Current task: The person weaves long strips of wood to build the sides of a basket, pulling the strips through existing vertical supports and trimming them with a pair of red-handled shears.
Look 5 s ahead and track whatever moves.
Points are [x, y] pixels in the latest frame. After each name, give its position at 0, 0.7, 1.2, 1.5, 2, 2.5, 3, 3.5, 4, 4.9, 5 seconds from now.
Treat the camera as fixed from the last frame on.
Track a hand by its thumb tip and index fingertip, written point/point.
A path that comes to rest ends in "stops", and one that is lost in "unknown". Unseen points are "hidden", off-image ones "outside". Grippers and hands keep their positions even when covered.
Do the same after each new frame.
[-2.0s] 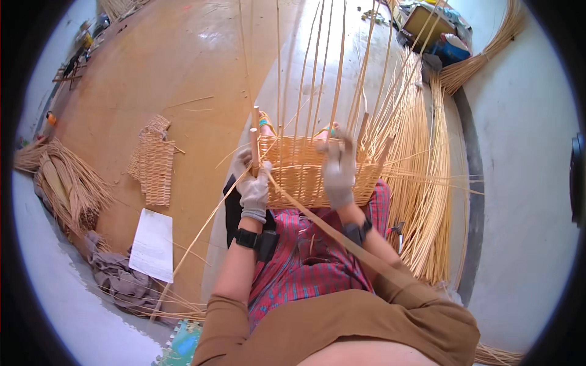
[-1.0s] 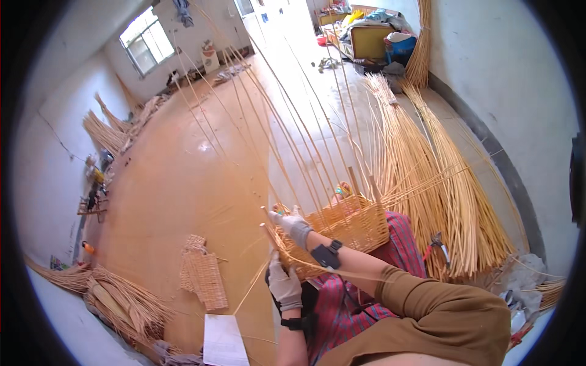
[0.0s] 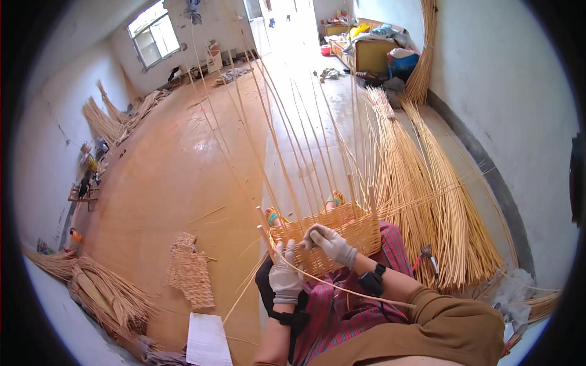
left hand: [302, 264]/[291, 245] [301, 261]/[302, 240] [273, 261]/[269, 263] [268, 256]/[264, 250] [267, 255]/[259, 249] [334, 241]/[335, 223] [312, 269]/[313, 265] [297, 275]/[297, 271] [296, 278]/[296, 274] [336, 248]/[334, 229] [343, 245]/[342, 227]
right hand: [311, 233]/[306, 237] [356, 234]/[352, 227] [283, 291]/[273, 280] [294, 278]/[286, 270] [288, 221]/[282, 203] [347, 236]/[347, 233] [385, 234]/[383, 226] [388, 238]/[386, 235] stops

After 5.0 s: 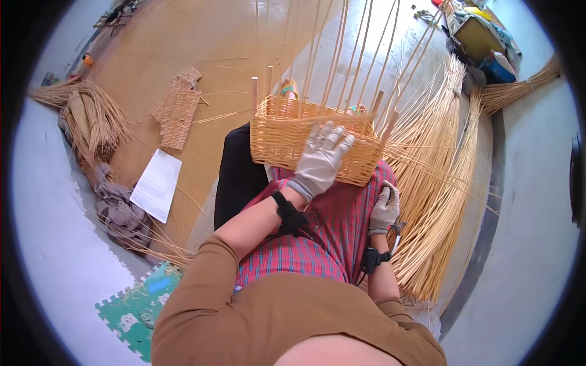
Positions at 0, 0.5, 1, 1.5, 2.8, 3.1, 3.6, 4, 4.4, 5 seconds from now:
woven wicker basket: [316, 141] [316, 137] [317, 160] [358, 151] [314, 139] [315, 138] [313, 138] [312, 136] stops
left hand: [339, 157]/[351, 138] [371, 157]/[375, 134] [355, 218]/[361, 190] [398, 178]/[410, 133] [284, 146]/[274, 133] [271, 156]/[273, 150] [286, 153]/[289, 136] [291, 146]/[289, 134] [292, 141]/[289, 132] [319, 167]/[326, 137]
right hand: [387, 187]/[385, 182] [385, 190]/[385, 184] [393, 160]/[390, 154] [426, 150]/[418, 142] [313, 171]/[316, 166] [257, 188]/[261, 177] [302, 192]/[302, 181] [339, 143]/[343, 139] [332, 108]/[350, 85] [365, 121]/[371, 108]

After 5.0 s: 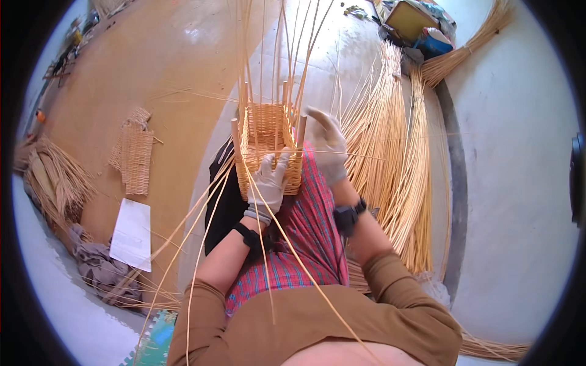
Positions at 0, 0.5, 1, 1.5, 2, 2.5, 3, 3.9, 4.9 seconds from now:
left hand: [286, 179]/[286, 150] [294, 174]/[293, 151] [291, 172]/[291, 150] [297, 167]/[290, 142] [269, 156]/[274, 150] [339, 148]/[334, 121] [265, 184]/[266, 155] [244, 170]/[236, 169] [252, 159]/[250, 152]
right hand: [319, 127]/[322, 113] [331, 131]/[321, 129] [331, 129]/[315, 130] [280, 183]/[276, 178] [288, 153]/[291, 132] [318, 146]/[309, 137] [297, 163]/[296, 159] [263, 197]/[256, 189] [256, 124]/[255, 97]

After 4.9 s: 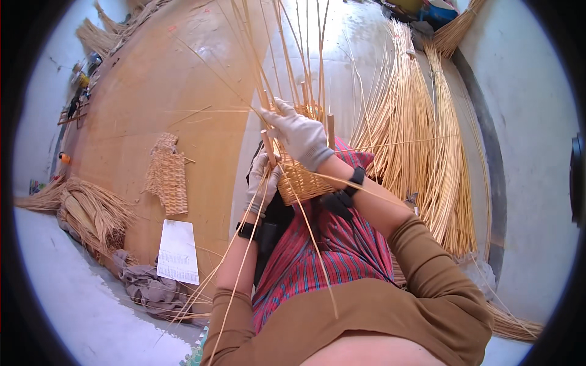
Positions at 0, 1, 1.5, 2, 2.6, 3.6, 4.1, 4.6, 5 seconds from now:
left hand: [281, 166]/[277, 160] [281, 171]/[280, 163] [280, 162]/[272, 155] [320, 181]/[315, 150] [289, 183]/[282, 178] [304, 188]/[296, 155] [306, 185]/[301, 162] [286, 180]/[270, 167] [286, 176]/[280, 161]
right hand: [276, 133]/[270, 107] [290, 161]/[298, 161] [295, 158]/[294, 152] [365, 133]/[371, 130] [326, 178]/[324, 163] [317, 122]/[316, 112] [326, 182]/[321, 173] [267, 206]/[265, 197] [319, 166]/[311, 166]

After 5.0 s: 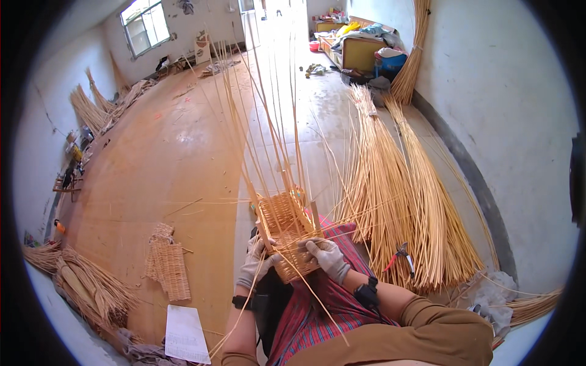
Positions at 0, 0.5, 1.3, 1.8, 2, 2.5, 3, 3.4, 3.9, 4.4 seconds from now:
left hand: [280, 257]/[272, 245] [277, 249]/[273, 245] [293, 252]/[293, 247] [291, 229]/[286, 236] [297, 232]/[292, 240] [276, 266]/[261, 251] [295, 263]/[283, 239] [287, 263]/[284, 238] [268, 258]/[262, 257] [269, 252]/[267, 241]
right hand: [306, 244]/[300, 245] [271, 215]/[267, 184] [335, 220]/[337, 216] [300, 197]/[302, 172] [332, 218]/[331, 205] [286, 222]/[281, 221] [317, 220]/[312, 220] [318, 222]/[306, 200] [282, 287]/[272, 276] [305, 263]/[300, 257]

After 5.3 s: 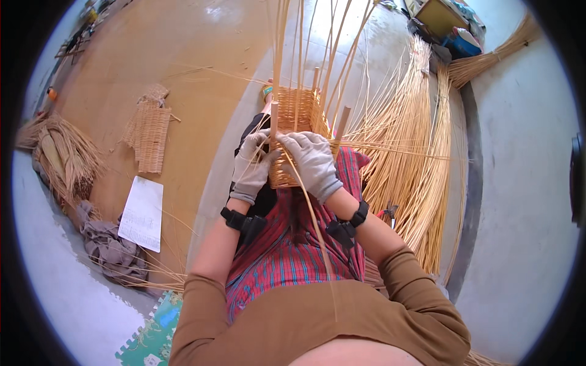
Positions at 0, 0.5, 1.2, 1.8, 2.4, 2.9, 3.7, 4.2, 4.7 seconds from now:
woven wicker basket: [301, 135] [297, 136] [288, 139] [335, 145] [314, 148] [308, 152] [314, 143] [307, 147] [316, 146]
left hand: [281, 153]/[267, 139] [271, 157]/[269, 150] [333, 155]/[323, 132] [282, 171]/[284, 151] [257, 154]/[256, 133] [251, 150]/[247, 129] [277, 163]/[274, 131] [313, 160]/[326, 135] [246, 152]/[240, 151]
right hand: [287, 162]/[279, 136] [278, 160]/[276, 148] [333, 184]/[329, 175] [390, 149]/[384, 146] [355, 172]/[369, 163] [352, 180]/[364, 170] [301, 92]/[315, 64] [358, 113]/[363, 103] [308, 176]/[303, 171]

